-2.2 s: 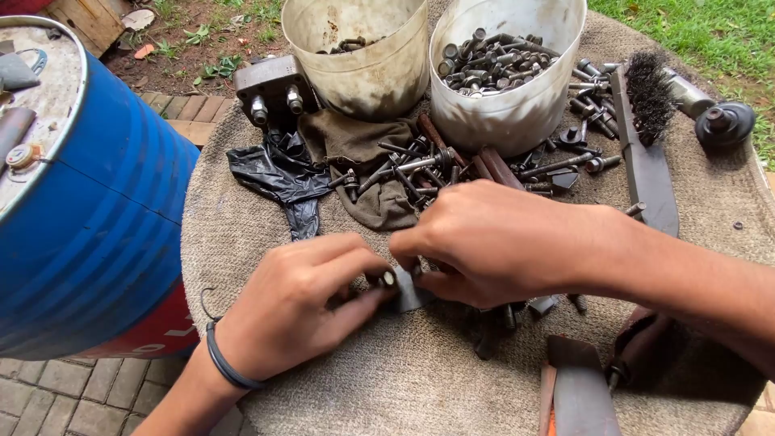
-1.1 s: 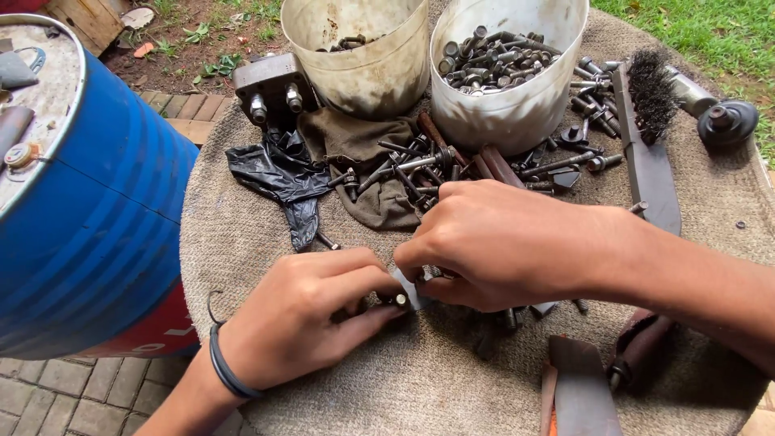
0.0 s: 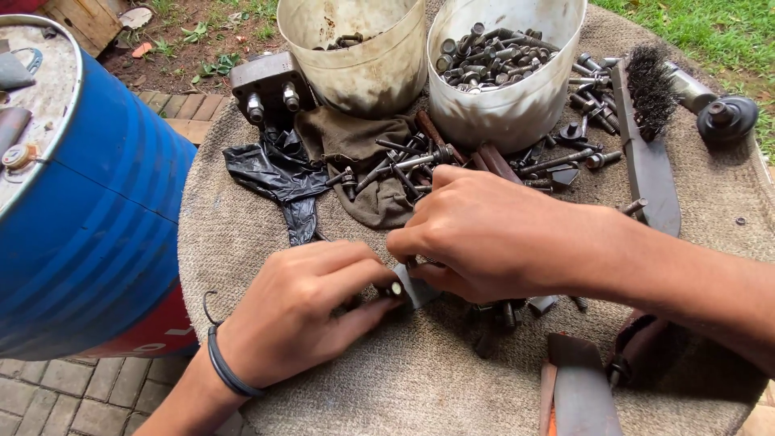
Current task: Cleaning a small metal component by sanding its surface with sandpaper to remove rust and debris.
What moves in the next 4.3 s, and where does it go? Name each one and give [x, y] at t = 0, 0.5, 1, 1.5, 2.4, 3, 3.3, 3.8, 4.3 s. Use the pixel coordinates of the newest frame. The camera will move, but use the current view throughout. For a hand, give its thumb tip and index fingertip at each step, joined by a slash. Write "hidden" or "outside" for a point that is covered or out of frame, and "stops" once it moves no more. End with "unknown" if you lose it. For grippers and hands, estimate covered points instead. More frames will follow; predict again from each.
small bolt with washer: [394, 288] [399, 304] [391, 285] [392, 300] [378, 277] [382, 280] [383, 277] [388, 292] [387, 284]
gray sandpaper scrap: [415, 287] [415, 289] [412, 290] [414, 287] [400, 294] [401, 291] [406, 291] [411, 286] [406, 290]
left hand: [399, 299]/[394, 280] [406, 314]/[397, 303] [393, 294]/[389, 279] [396, 310]/[399, 290] [376, 286]/[374, 273] [380, 287]/[379, 271] [380, 288]/[381, 273] [393, 308]/[396, 288] [387, 295]/[386, 278]
right hand: [413, 273]/[432, 268] [411, 277]/[432, 269] [424, 286]/[440, 272] [414, 272]/[427, 263] [428, 290]/[427, 277] [425, 292]/[396, 271] [424, 290]/[422, 274] [408, 272]/[425, 263] [432, 290]/[437, 276]

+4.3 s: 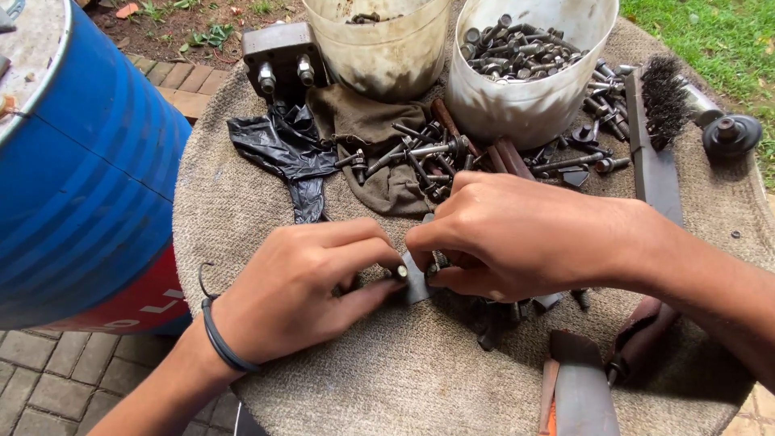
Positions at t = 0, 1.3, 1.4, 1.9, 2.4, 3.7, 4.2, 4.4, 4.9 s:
small bolt with washer: [400, 272] [394, 263] [406, 283] [398, 267] [407, 286] [383, 260] [389, 261] [392, 257] [448, 180]
left hand: [398, 283]/[399, 266] [390, 271]/[393, 256] [408, 296]/[406, 280] [401, 279]/[402, 263] [411, 297]/[408, 284] [386, 276]/[385, 256] [379, 272]/[380, 263] [388, 264]/[387, 251] [397, 191]/[437, 174]
right hand: [441, 282]/[447, 268] [432, 283]/[435, 270] [424, 270]/[435, 256] [435, 292]/[434, 275] [425, 267]/[440, 256] [422, 273]/[442, 264] [528, 253]/[591, 244] [524, 258]/[580, 241] [518, 228]/[564, 232]

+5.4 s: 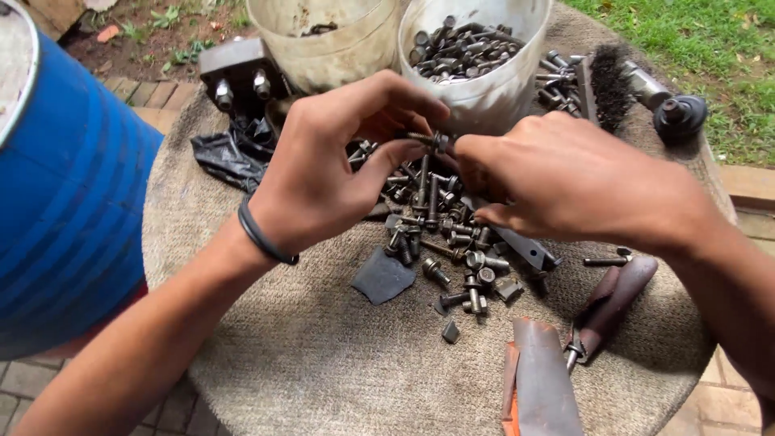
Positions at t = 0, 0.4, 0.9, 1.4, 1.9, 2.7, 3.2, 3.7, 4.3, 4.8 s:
small bolt with washer: [432, 140] [471, 181] [474, 242] [480, 244] [476, 244] [423, 221] [422, 199] [419, 108] [438, 122] [438, 117]
flat metal scraper blade: [517, 241] [519, 217] [524, 221] [529, 224] [513, 230] [462, 204] [471, 173] [430, 104] [451, 100] [493, 73]
left hand: [428, 143]/[441, 115] [466, 184]/[465, 173] [457, 245]/[460, 238] [479, 252]/[479, 241] [461, 251]/[460, 244] [410, 221]/[413, 211] [415, 210]/[409, 199] [430, 144]/[431, 99] [433, 150]/[433, 137] [430, 144]/[444, 141]
right hand: [483, 218]/[488, 188] [499, 207]/[475, 173] [548, 236]/[504, 218] [534, 247]/[495, 212] [531, 250]/[495, 225] [467, 221]/[459, 216] [442, 192]/[449, 181] [435, 112]/[442, 101] [458, 91]/[439, 83] [488, 79]/[485, 45]

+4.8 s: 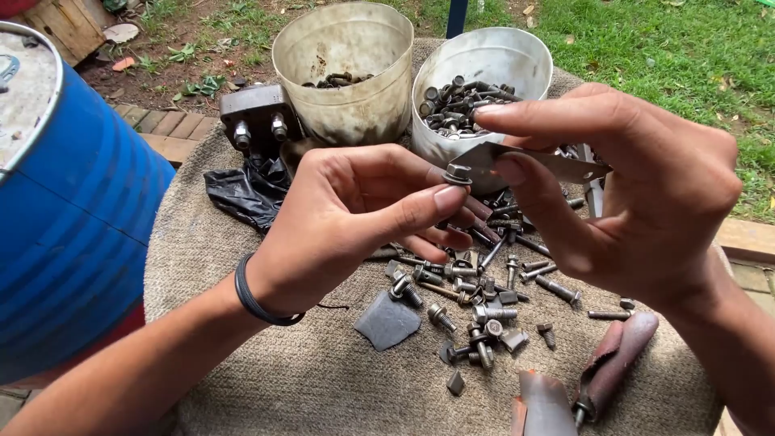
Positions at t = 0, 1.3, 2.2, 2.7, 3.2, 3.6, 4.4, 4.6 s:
small bolt with washer: [457, 177] [400, 317] [382, 318] [387, 309] stops
flat metal scraper blade: [529, 162] [435, 269] [419, 290] [403, 299] stops
left hand: [450, 203]/[460, 198] [404, 341]/[392, 336] [375, 327]/[363, 324] [383, 317]/[363, 317] [379, 309]/[335, 285] [387, 310]/[340, 286] stops
right hand: [504, 146]/[502, 117] [447, 286]/[418, 259] [429, 296]/[412, 282] [411, 305]/[400, 292] [411, 286]/[409, 290] [407, 289]/[395, 294] stops

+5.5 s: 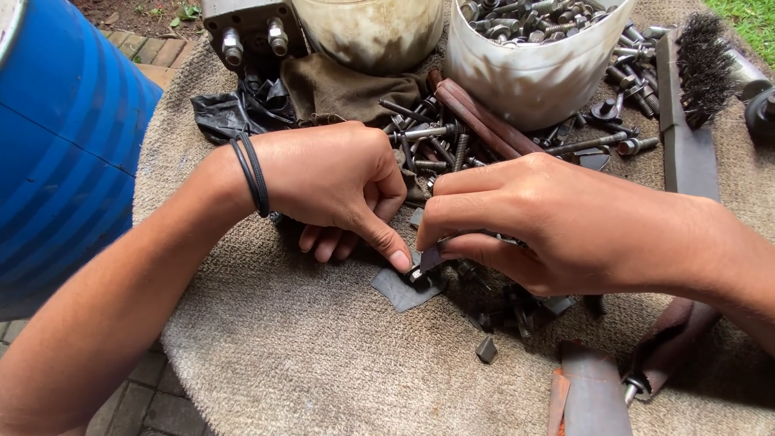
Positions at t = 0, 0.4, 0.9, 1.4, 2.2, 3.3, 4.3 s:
small bolt with washer: [417, 275] [415, 274] [416, 271] [403, 283] stops
flat metal scraper blade: [434, 257] [435, 258] [439, 243] [463, 242] [452, 260] stops
left hand: [411, 273]/[354, 241] [410, 271]/[354, 239] [406, 284]/[423, 252] [389, 290]/[361, 264] [394, 296]/[360, 277] stops
right hand: [443, 251]/[432, 253] [443, 251]/[428, 255] [451, 246]/[433, 233] [447, 258]/[452, 251] [440, 267]/[438, 262] [444, 264]/[443, 256] [443, 269]/[438, 261]

